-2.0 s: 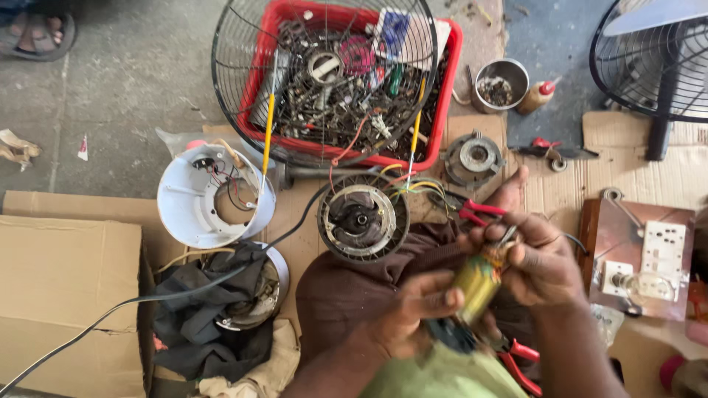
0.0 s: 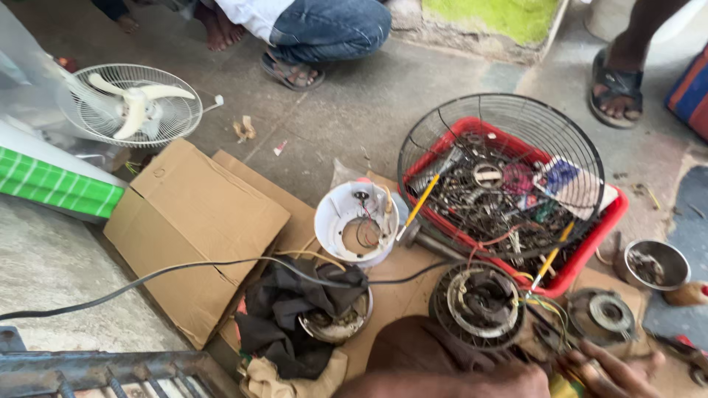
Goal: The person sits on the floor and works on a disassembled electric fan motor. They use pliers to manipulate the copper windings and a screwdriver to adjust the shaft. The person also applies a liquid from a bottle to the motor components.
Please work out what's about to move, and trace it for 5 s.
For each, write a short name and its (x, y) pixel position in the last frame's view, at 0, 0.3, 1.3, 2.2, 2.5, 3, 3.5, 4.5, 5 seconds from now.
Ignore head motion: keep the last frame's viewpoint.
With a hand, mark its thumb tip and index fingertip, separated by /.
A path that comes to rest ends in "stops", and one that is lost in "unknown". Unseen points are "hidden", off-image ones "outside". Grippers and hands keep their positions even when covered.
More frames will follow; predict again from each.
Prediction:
brass-coloured motor rotor with shaft and black disc: (562, 387) (586, 395) outside outside outside outside outside outside outside
small scrap of sandpaper: hidden hidden (622, 370) (608, 369) (604, 369) (601, 374) (615, 383) outside (646, 387)
left hand: outside outside outside outside outside outside outside/(562, 385) outside outside
right hand: (588, 345)/(578, 328) (636, 380)/(614, 342) (623, 370)/(610, 339) (643, 381)/(633, 348) (612, 372)/(599, 344) (613, 376)/(600, 351) (628, 381)/(619, 351) outside/(655, 369) outside/(649, 358)

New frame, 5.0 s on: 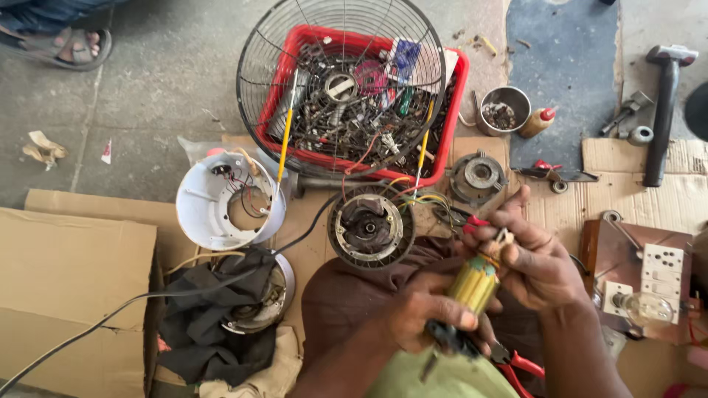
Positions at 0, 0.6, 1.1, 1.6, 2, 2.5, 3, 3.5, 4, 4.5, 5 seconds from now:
brass-coloured motor rotor with shaft and black disc: (472, 287) (490, 291) (477, 260) (468, 275) (479, 312) (487, 283) (465, 257) (463, 268) (476, 273) (463, 264) (456, 262)
small scrap of sandpaper: (497, 244) (516, 245) (508, 218) (486, 232) (498, 261) (523, 238) (485, 220) (481, 234) (489, 232) (512, 226) (506, 231)
left hand: (464, 317)/(491, 302) (482, 313)/(495, 301) (465, 312)/(435, 266) (478, 302)/(457, 294) (464, 304)/(489, 302) (482, 314)/(493, 298) (473, 286)/(450, 271) (482, 294)/(456, 268) (473, 279)/(491, 269) (467, 279)/(477, 260) (457, 277)/(470, 261)
right hand: (509, 250)/(494, 219) (527, 246)/(512, 215) (518, 229)/(508, 203) (487, 233)/(475, 210) (514, 257)/(493, 227) (530, 249)/(513, 216) (491, 221)/(480, 202) (481, 229)/(474, 215) (505, 229)/(504, 210) (530, 235)/(534, 224) (521, 238)/(516, 225)

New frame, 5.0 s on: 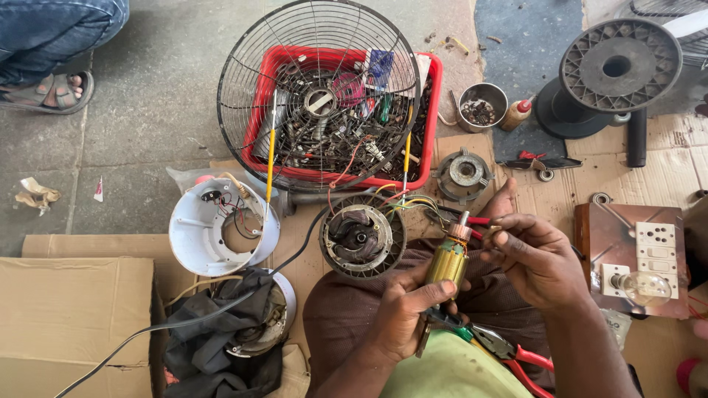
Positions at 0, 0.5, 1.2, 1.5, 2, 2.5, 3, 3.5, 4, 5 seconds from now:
brass-coloured motor rotor with shaft and black disc: (446, 269) (441, 275) (443, 283) (439, 272) (441, 280) (449, 274) (473, 288) (485, 264) (487, 259) (462, 283)
small scrap of sandpaper: (493, 231) (480, 236) (463, 246) hidden hidden hidden (500, 251) (518, 233) (497, 224) hidden
left hand: (448, 284)/(460, 266) (424, 280)/(449, 280) (428, 288)/(451, 290) (444, 287)/(441, 258) (448, 304)/(438, 266) (399, 255)/(439, 265) (457, 283)/(482, 294) (479, 274)/(488, 271) (498, 271)/(494, 259) (473, 304)/(446, 281)
right hand: (510, 237)/(503, 225) (496, 239)/(491, 226) (477, 244)/(465, 212) (457, 229)/(452, 216) (455, 242)/(450, 229) (490, 233)/(482, 213) (521, 251)/(511, 224) (533, 239)/(521, 216) (505, 228)/(490, 214) (482, 244)/(470, 229)

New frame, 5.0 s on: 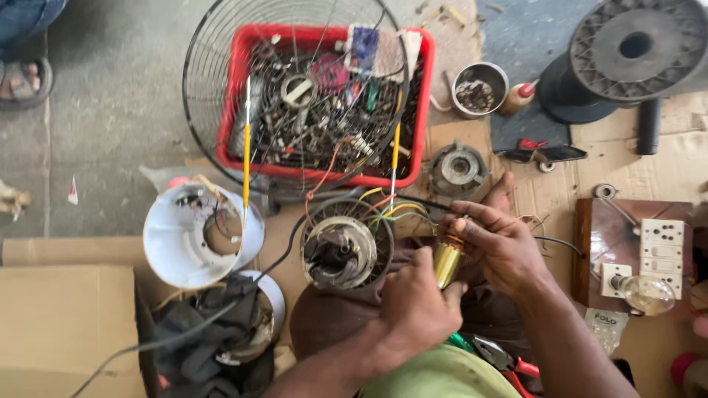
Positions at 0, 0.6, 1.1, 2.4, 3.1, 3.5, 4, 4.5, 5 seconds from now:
brass-coloured motor rotor with shaft and black disc: (446, 265) (443, 272) (440, 240) (452, 248) (454, 254) (453, 223) (469, 256) (465, 261) (470, 244)
small scrap of sandpaper: hidden hidden hidden hidden (469, 208) (477, 207) (486, 205) (483, 210) (488, 200)
left hand: (457, 286)/(430, 263) (457, 294)/(440, 272) (467, 271)/(444, 254) (457, 266)/(443, 246) (446, 272)/(466, 264) (474, 249)/(455, 224) (453, 277)/(491, 283) (462, 290)/(481, 274) (482, 284)/(455, 261)
right hand: (467, 225)/(455, 208) (466, 226)/(453, 205) (460, 199)/(449, 185) (463, 202)/(453, 183) (482, 208)/(463, 181) (469, 185)/(461, 170) (509, 208)/(492, 175) (499, 212)/(482, 188) (498, 197)/(488, 178)

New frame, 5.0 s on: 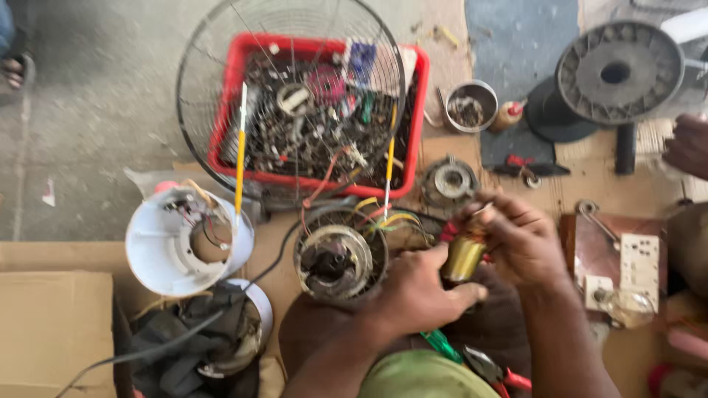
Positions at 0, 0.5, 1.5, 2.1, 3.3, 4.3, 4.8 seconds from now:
brass-coloured motor rotor with shaft and black disc: (464, 259) (465, 276) (463, 267) (467, 282) (432, 267) (441, 290) (450, 337)
small scrap of sandpaper: (481, 218) (482, 231) (482, 229) (483, 235) (494, 224) (504, 240) (521, 263)
left hand: (476, 296)/(449, 274) (471, 310)/(452, 304) (469, 290)/(446, 271) (454, 296)/(485, 288) (441, 291)/(429, 268) (444, 323)/(440, 276) (410, 355)/(424, 300)
right hand: (491, 215)/(482, 197) (484, 227)/(479, 212) (492, 230)/(483, 211) (506, 235)/(499, 191) (518, 233)/(506, 218) (521, 246)/(514, 236) (545, 275)/(538, 270)

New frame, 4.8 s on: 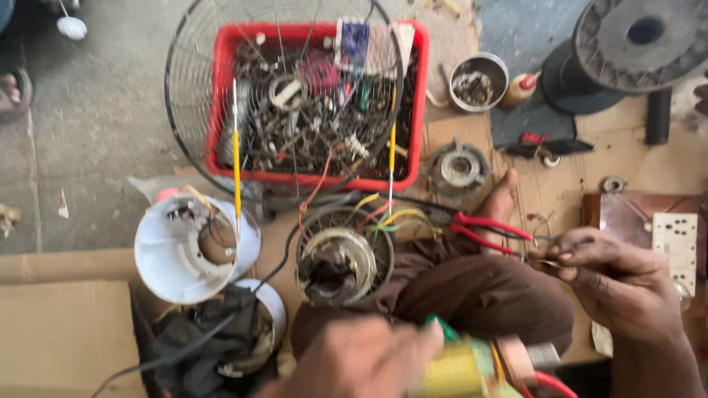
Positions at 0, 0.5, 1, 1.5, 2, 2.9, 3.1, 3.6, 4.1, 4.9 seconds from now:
brass-coloured motor rotor with shaft and black disc: (459, 371) (428, 337) (425, 335) (446, 332) (377, 289) (377, 289) (378, 291) (374, 285) stops
small scrap of sandpaper: (544, 261) (495, 317) (475, 319) (488, 299) (426, 292) (421, 290) (420, 289) (421, 286) (424, 284) hidden
left hand: (416, 390)/(427, 329) (414, 381)/(417, 311) (409, 377)/(416, 314) outside/(380, 280) (344, 265)/(315, 232) (359, 260)/(316, 229) (358, 259)/(315, 229) (354, 249)/(313, 220) (357, 248)/(317, 218) (353, 245)/(318, 216)
right hand: (574, 274)/(564, 269) (508, 334)/(499, 325) (492, 334)/(484, 321) (494, 314)/(487, 291) (438, 305)/(433, 289) (422, 306)/(426, 293) (422, 301)/(424, 292) (432, 294)/(432, 300) (432, 286)/(432, 282) (428, 273)/(424, 276)

